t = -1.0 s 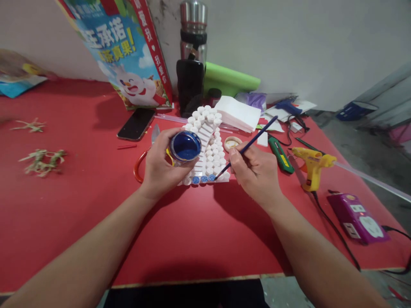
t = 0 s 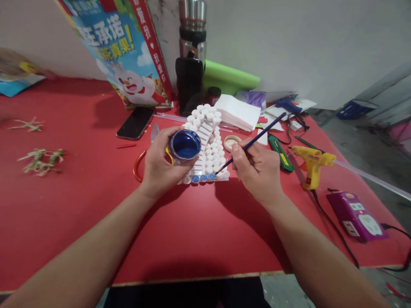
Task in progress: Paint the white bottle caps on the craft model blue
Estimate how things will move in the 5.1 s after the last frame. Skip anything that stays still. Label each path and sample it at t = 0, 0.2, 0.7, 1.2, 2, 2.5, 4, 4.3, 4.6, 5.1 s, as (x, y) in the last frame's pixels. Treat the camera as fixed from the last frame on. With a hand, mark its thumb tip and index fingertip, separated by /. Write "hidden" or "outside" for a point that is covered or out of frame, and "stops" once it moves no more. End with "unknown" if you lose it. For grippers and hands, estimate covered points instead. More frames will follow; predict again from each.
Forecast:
small jar of blue paint: (186, 146) (185, 147) (185, 146) (185, 146) (185, 147) (185, 146) (205, 166) (205, 167) (205, 166) (201, 162)
blue paintbrush: (251, 143) (245, 146) (245, 147) (246, 146) (243, 148) (246, 146) (279, 137) (271, 138) (277, 136) (299, 129)
left hand: (195, 157)/(184, 132) (195, 157)/(184, 132) (195, 156)/(184, 131) (195, 156)/(184, 131) (195, 157)/(184, 131) (195, 157)/(185, 131) (211, 176)/(211, 153) (211, 175)/(213, 154) (210, 174)/(213, 153) (209, 173)/(206, 150)
right hand: (232, 146)/(236, 162) (230, 149)/(237, 166) (227, 149)/(236, 168) (228, 147)/(235, 167) (223, 148)/(228, 165) (226, 146)/(228, 163) (243, 141)/(239, 159) (237, 142)/(233, 160) (243, 140)/(237, 157) (271, 124)/(257, 149)

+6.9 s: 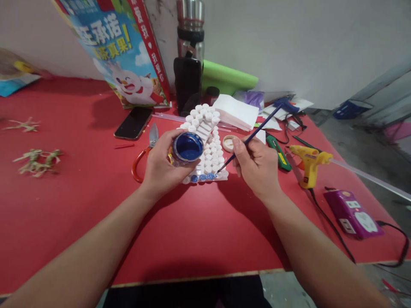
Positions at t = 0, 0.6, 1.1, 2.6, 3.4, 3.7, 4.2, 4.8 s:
small jar of blue paint: (188, 149) (188, 149) (189, 149) (189, 149) (194, 155) (204, 164) (205, 166) (197, 157)
blue paintbrush: (250, 139) (248, 139) (248, 138) (245, 140) (309, 130) (280, 139) (270, 137) (301, 125)
left hand: (195, 159)/(188, 135) (195, 159)/(188, 135) (196, 159)/(188, 135) (196, 159)/(188, 134) (202, 164)/(197, 141) (210, 173)/(209, 151) (211, 175)/(211, 153) (203, 166)/(201, 144)
right hand: (232, 138)/(236, 159) (232, 139)/(234, 159) (233, 138)/(243, 162) (230, 140)/(239, 163) (282, 124)/(261, 148) (251, 136)/(240, 156) (242, 138)/(236, 158) (271, 122)/(256, 148)

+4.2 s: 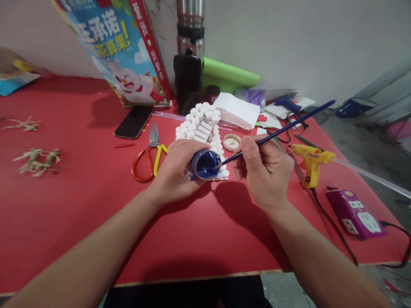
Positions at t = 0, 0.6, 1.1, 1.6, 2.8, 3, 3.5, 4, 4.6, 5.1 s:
small jar of blue paint: (205, 166) (197, 156) (195, 153) stops
blue paintbrush: (272, 136) (304, 124) (249, 139) (250, 138) (252, 137) (252, 136) (247, 138) stops
left hand: (211, 174)/(212, 152) (203, 165)/(201, 143) (201, 163)/(196, 140) stops
right hand: (244, 137)/(237, 157) (273, 121)/(257, 147) (232, 138)/(237, 160) (230, 139)/(236, 162) (233, 137)/(239, 158) (233, 137)/(236, 156) (229, 140)/(236, 161) (232, 138)/(244, 162) (228, 142)/(238, 163) (228, 141)/(239, 162)

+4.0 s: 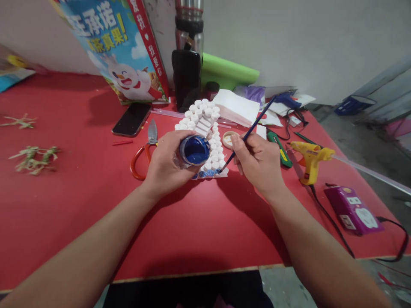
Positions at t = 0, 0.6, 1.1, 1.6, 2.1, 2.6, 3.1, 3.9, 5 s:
right hand: (231, 135)/(243, 159) (227, 138)/(237, 159) (227, 137)/(238, 159) (230, 135)/(246, 160) (232, 134)/(243, 158) (231, 134)/(246, 159) (229, 135)/(246, 160) (229, 136)/(233, 156) (231, 135)/(242, 159)

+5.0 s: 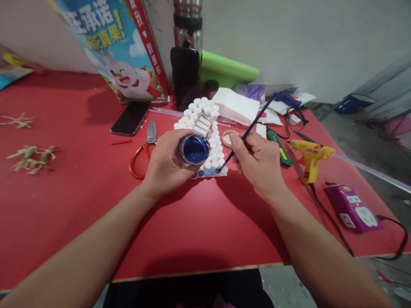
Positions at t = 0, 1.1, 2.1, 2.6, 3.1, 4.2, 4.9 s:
blue paintbrush: (247, 133) (258, 127) (248, 132) (252, 130) (252, 129) (244, 135) (250, 131)
right hand: (230, 133)/(242, 158) (237, 127)/(247, 155) (230, 132)/(247, 158) (233, 129)/(246, 157) (234, 130)/(245, 155) (225, 135)/(239, 158) (233, 129)/(249, 157)

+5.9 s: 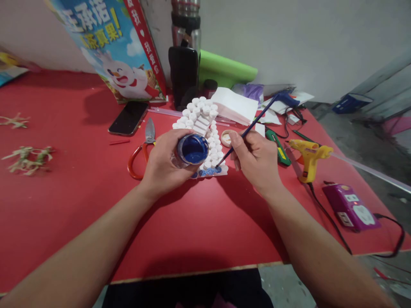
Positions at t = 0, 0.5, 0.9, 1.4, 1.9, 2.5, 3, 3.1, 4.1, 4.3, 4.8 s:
small jar of blue paint: (192, 151) (192, 150) (192, 152) (200, 158) (202, 160) (199, 158) (182, 143) (183, 142) (186, 144) stops
blue paintbrush: (247, 131) (247, 131) (285, 119) (276, 130) (265, 130) (285, 123) (299, 111) (288, 115) (251, 131) stops
left hand: (200, 160)/(194, 135) (200, 160)/(195, 136) (200, 160)/(196, 138) (208, 167)/(206, 145) (208, 168)/(207, 147) (206, 167)/(204, 146) (193, 153)/(183, 127) (193, 152)/(181, 127) (194, 155)/(185, 128) stops
right hand: (229, 132)/(235, 153) (228, 132)/(235, 154) (274, 107)/(257, 132) (246, 128)/(236, 149) (236, 131)/(228, 148) (253, 123)/(240, 148) (277, 108)/(265, 135) (267, 112)/(263, 142) (235, 129)/(247, 153) (237, 128)/(249, 153) (238, 127)/(247, 153)

